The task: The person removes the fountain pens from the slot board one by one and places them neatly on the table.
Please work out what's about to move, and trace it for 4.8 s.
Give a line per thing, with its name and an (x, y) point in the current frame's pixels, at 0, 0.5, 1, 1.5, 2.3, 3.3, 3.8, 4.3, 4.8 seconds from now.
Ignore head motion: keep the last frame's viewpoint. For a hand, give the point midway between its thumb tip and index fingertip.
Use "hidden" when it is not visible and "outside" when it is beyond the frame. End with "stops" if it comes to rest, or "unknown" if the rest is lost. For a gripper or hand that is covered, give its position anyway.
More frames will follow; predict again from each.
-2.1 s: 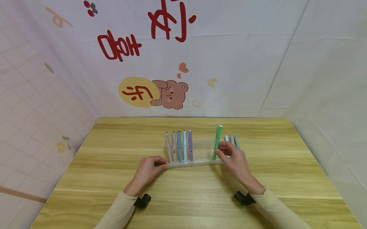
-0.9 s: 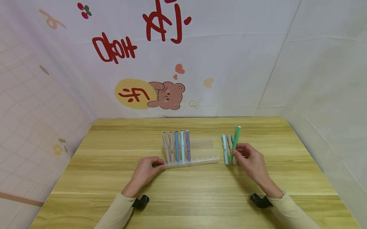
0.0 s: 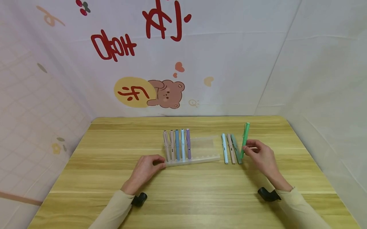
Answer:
bright green fountain pen: (244, 141) (245, 142) (242, 145) (242, 146) (243, 149) stops
right hand: (246, 146) (247, 146) (245, 150) (245, 151) (244, 155) (244, 146) (231, 148) (215, 151) (201, 152)

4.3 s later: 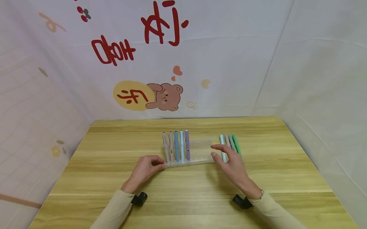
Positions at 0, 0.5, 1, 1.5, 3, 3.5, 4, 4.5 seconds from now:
purple fountain pen: (188, 146) (188, 146) (188, 146) (188, 146) (194, 141) (200, 138) (205, 138) (212, 138)
right hand: (213, 151) (199, 152) (193, 151) (190, 150) (193, 145) (199, 142) (205, 142) (212, 142)

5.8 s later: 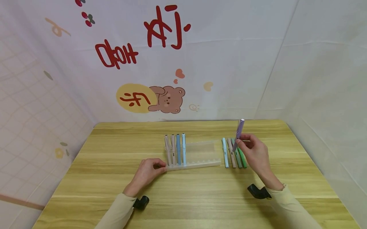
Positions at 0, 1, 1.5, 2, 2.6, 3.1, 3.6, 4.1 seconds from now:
purple fountain pen: (238, 135) (249, 131) (250, 135) (250, 140) (248, 147) (248, 154) (248, 154) (247, 150)
right hand: (239, 139) (250, 139) (253, 141) (252, 143) (250, 149) (250, 154) stops

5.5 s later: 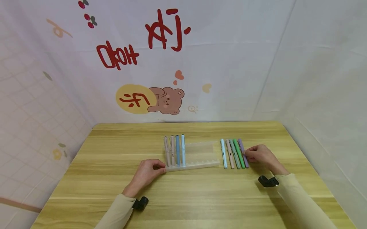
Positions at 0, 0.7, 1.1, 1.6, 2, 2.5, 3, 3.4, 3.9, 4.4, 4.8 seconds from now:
light blue fountain pen: (183, 149) (183, 149) (183, 149) (183, 149) (183, 149) (183, 149) (183, 149) (183, 149) (185, 147) (189, 144) (193, 142)
right hand: (247, 155) (238, 138) (222, 143) (206, 151) (194, 153) (186, 153) (183, 154) (184, 155) (185, 152) (188, 148) (193, 146)

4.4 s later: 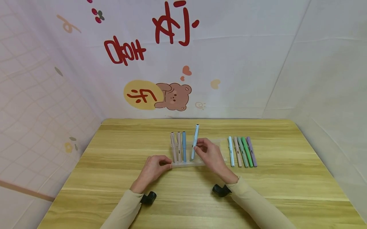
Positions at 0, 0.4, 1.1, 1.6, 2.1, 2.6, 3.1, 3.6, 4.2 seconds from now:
light blue fountain pen: (195, 141) (199, 140) (211, 138) (222, 137) (231, 135) (237, 134) (245, 138) (253, 141) (259, 143)
right hand: (195, 146) (199, 144) (212, 143) (221, 142) (230, 140) (238, 139) (246, 142) (254, 144) (261, 146)

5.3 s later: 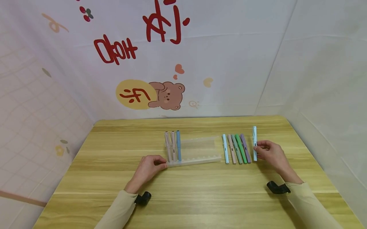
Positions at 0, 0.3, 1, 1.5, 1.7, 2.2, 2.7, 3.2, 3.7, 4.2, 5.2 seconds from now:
right hand: (257, 146) (257, 148) (254, 150) (253, 151) (253, 151) (253, 152) (253, 151) (254, 151) (256, 143) (239, 141) (199, 152)

